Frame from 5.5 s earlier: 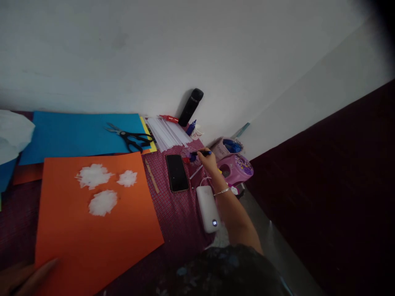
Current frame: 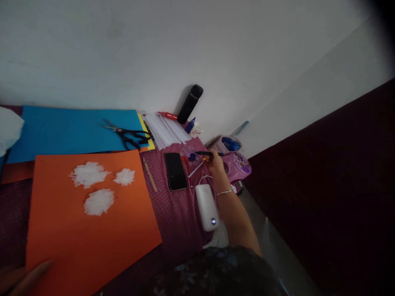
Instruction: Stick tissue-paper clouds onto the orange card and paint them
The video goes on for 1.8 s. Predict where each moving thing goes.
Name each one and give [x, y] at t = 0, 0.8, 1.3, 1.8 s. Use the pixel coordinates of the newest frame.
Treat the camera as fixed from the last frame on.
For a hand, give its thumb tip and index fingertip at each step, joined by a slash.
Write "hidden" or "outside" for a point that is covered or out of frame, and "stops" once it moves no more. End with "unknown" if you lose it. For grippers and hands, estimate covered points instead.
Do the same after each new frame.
black and blue brush pen: [209, 154] [170, 158] [119, 169] [116, 171]
right hand: [211, 148]/[210, 154] [168, 157]/[168, 154] [124, 169]/[123, 165] [120, 173]/[120, 167]

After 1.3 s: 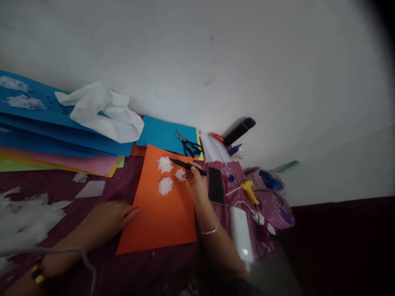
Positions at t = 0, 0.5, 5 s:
left hand: [140, 208]/[129, 222] [141, 208]/[128, 223] [133, 206]/[120, 219]
right hand: [192, 167]/[190, 164] [188, 169]/[187, 165] [199, 160]/[194, 159]

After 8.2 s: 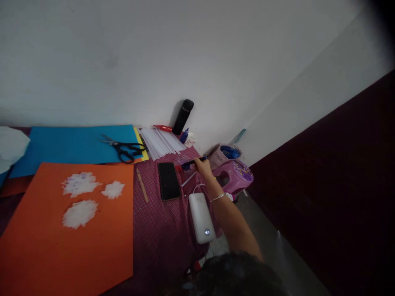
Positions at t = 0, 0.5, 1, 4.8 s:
black and blue brush pen: [195, 161] [193, 161] [136, 184] [104, 197]
right hand: [194, 159]/[194, 162] [195, 159]/[195, 161] [138, 185]/[136, 178] [105, 204]/[103, 194]

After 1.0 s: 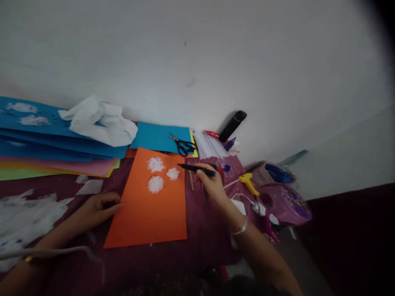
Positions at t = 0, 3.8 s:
black and blue brush pen: [197, 169] [176, 172]
left hand: [125, 203]/[115, 211] [131, 192]/[123, 198]
right hand: [199, 170]/[197, 166] [176, 177]/[175, 170]

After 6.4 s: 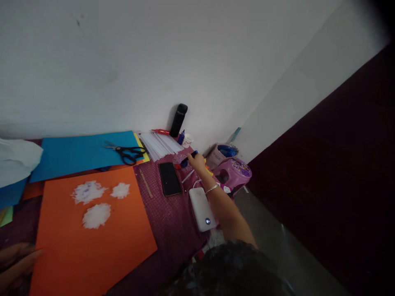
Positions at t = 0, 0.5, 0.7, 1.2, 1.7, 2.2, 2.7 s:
black and blue brush pen: [189, 158] [191, 158] [191, 158] [147, 180] [108, 207] [100, 215] [103, 206]

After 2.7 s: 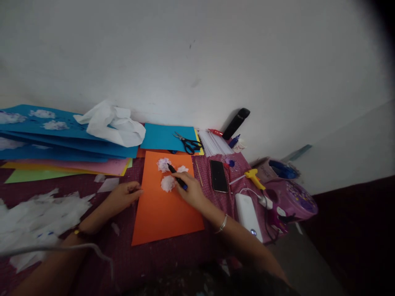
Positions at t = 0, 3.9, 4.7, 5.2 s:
black and blue brush pen: [177, 176] [242, 161] [236, 158] [202, 170]
right hand: [177, 183]/[170, 176] [241, 156]/[240, 163] [245, 157]/[243, 159] [208, 168]/[204, 167]

